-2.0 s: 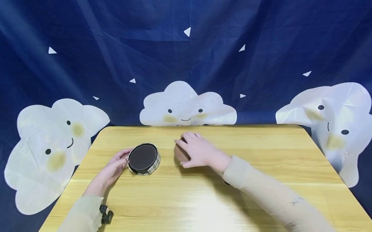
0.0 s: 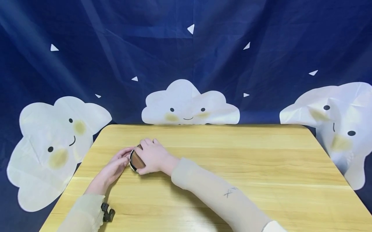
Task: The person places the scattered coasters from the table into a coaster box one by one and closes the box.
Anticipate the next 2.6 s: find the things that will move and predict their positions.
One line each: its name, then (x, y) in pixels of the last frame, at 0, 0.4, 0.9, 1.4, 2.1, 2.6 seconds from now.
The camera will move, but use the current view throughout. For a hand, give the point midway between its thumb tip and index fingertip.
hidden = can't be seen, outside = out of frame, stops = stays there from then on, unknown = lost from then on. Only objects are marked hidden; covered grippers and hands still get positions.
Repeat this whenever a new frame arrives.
right hand: (135, 161) (134, 163) (135, 158) (133, 158) (132, 158) (142, 150)

